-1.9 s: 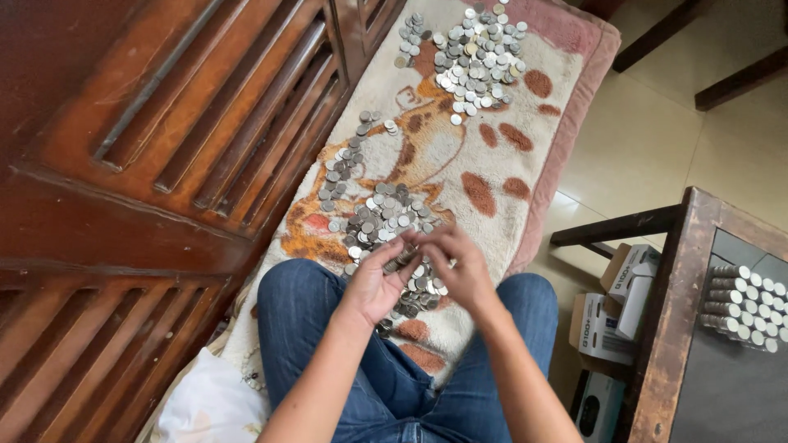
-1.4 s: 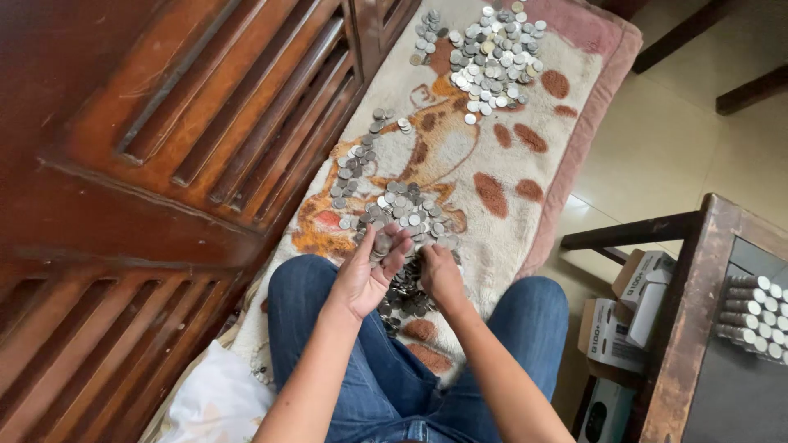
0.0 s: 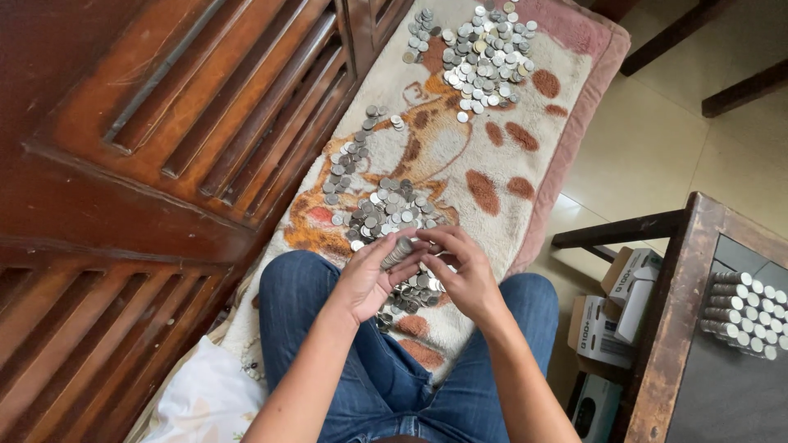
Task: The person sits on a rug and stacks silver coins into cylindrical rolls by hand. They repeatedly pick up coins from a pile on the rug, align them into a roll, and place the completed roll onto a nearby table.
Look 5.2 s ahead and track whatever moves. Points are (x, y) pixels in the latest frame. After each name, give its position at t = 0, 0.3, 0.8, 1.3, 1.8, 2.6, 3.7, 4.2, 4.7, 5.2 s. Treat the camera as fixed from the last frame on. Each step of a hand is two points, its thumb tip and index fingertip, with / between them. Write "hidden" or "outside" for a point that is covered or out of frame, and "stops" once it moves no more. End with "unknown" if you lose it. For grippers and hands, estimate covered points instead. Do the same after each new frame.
left hand: (396, 235)/(413, 230) (401, 240)/(420, 230) (410, 243)/(427, 239) (403, 235)/(423, 241) (406, 235)/(427, 239) (404, 233)/(424, 238) (404, 231)/(425, 235) stops
right hand: (423, 257)/(417, 232) (429, 253)/(423, 230) (426, 260)/(423, 240) (422, 262)/(425, 239) (417, 262)/(425, 239) (413, 266)/(428, 238) (404, 266)/(428, 236) (401, 266)/(428, 234) (398, 269)/(425, 235) (392, 271)/(422, 234)

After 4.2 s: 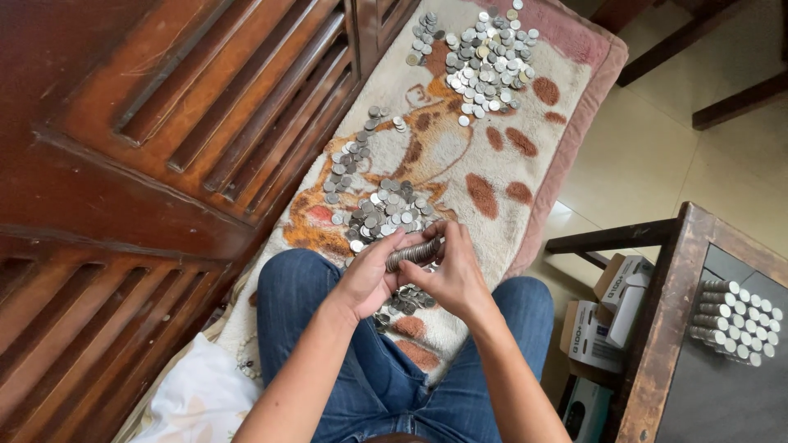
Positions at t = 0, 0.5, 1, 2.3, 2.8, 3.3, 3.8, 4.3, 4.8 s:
stack of silver coins: (414, 253) (412, 254) (412, 254) (753, 396) (747, 370) (745, 375) (740, 369) (738, 368) hidden
single silver coin: hidden hidden hidden (381, 261) (356, 262) hidden hidden hidden (336, 251)
left hand: (405, 228)/(429, 235) (402, 227)/(429, 234) (403, 228)/(432, 235) (387, 247)/(390, 236) (359, 248)/(365, 236) (355, 259)/(363, 244) (338, 259)/(344, 246) (341, 252)/(345, 245) (326, 223)/(341, 212)
right hand: (402, 266)/(429, 235) (399, 270)/(426, 237) (393, 272)/(423, 235) (730, 387)/(736, 380) (739, 373)/(737, 363) (732, 385)/(747, 367) (725, 375)/(730, 363) (730, 376)/(739, 364) (415, 312)/(446, 268)

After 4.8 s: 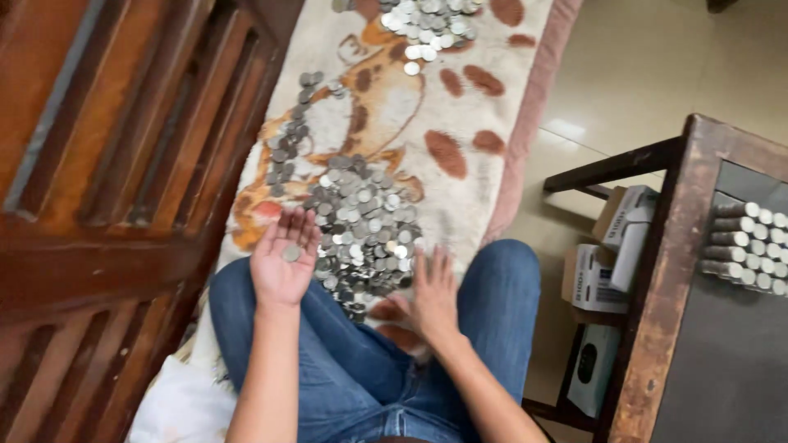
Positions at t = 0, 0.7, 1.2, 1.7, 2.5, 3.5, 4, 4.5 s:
single silver coin: (292, 253) (309, 249) hidden hidden (315, 254) (286, 255) stops
dull brassy coin: hidden hidden hidden hidden (386, 247) (427, 239) hidden hidden
left hand: (274, 225)/(288, 210) (301, 222)/(314, 214) (327, 230)/(335, 222) (321, 227)/(327, 219) (320, 225)/(328, 217) (280, 225)/(295, 210) stops
right hand: (394, 299)/(419, 248) (390, 212)/(387, 172) (381, 245)/(376, 238) (392, 265)/(395, 254) (392, 255)/(385, 245) (428, 231)/(423, 222) (466, 121)/(488, 105) (352, 292)/(326, 266)

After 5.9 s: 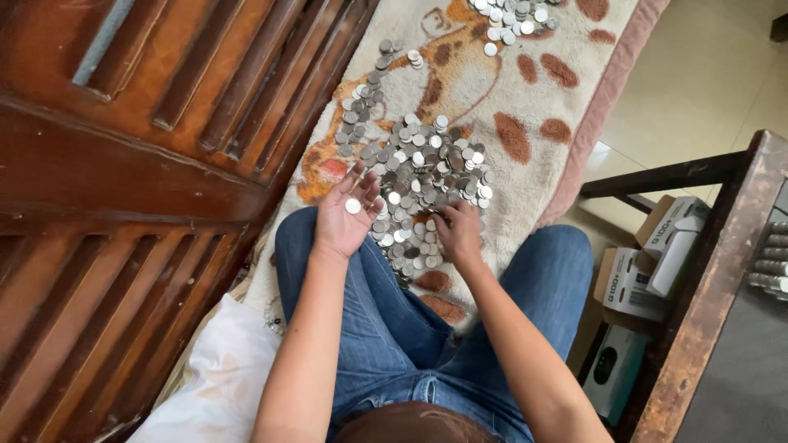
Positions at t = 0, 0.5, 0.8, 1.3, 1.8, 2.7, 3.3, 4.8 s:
single silver coin: (352, 206) (354, 206) (354, 204) (348, 205) (354, 205) (382, 221) (375, 199) hidden
single silver coin: hidden (446, 216) (451, 219) (531, 61) hidden hidden hidden hidden
left hand: (350, 178)/(362, 163) (352, 179)/(365, 164) (352, 178)/(365, 163) (348, 177)/(357, 165) (351, 179)/(362, 164) (383, 190)/(403, 182) (378, 175)/(380, 189) (396, 214)/(408, 222)
right hand: (432, 216)/(435, 209) (452, 218)/(451, 204) (457, 219)/(456, 209) (546, 61)/(544, 59) (459, 271)/(442, 262) (436, 210)/(435, 195) (459, 238)/(460, 235) (456, 239)/(443, 228)

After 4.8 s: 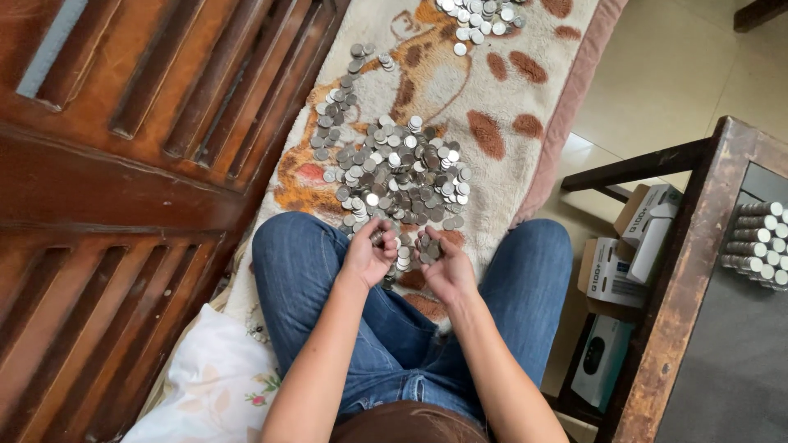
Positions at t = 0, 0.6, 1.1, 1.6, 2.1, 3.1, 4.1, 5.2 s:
stack of silver coins: (427, 247) (393, 240) (397, 239) (396, 254) (396, 241) (405, 244) (410, 241) (415, 239)
left hand: (378, 215)/(390, 223) (385, 217)/(400, 210) (396, 218)/(405, 217) (401, 239)/(407, 229) (398, 225)/(410, 216) (402, 223)/(419, 228) (407, 222)/(423, 224) (410, 218)/(429, 222)
right hand: (439, 237)/(426, 227) (424, 232)/(425, 208) (414, 226)/(406, 209) (414, 246)/(413, 228) (437, 244)/(428, 234) (423, 243)/(425, 222) (417, 245)/(430, 221) (405, 246)/(433, 219)

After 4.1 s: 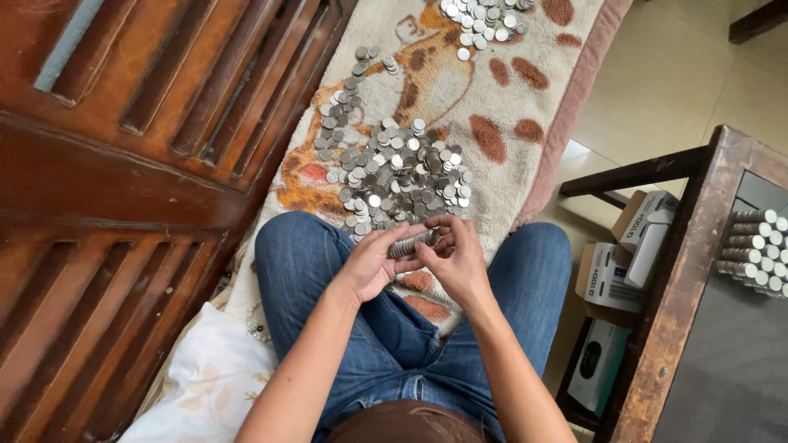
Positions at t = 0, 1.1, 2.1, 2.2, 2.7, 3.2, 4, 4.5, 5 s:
stack of silver coins: (412, 242) (418, 241) (419, 238) (420, 237) (420, 236) (417, 236) (650, 296) (723, 296) (722, 299)
left hand: (410, 223)/(425, 226) (413, 220)/(431, 223) (407, 214)/(434, 218) (409, 215)/(436, 219) (409, 213)/(435, 218) (402, 215)/(428, 213) (440, 224)/(445, 213) (375, 222)/(379, 212) (370, 225)/(376, 218)
right hand: (419, 246)/(432, 223) (407, 247)/(436, 221) (405, 249)/(437, 215) (405, 248)/(438, 215) (402, 250)/(436, 214) (398, 252)/(431, 211) (631, 289)/(631, 275) (715, 296)/(720, 287) (708, 306)/(732, 296)

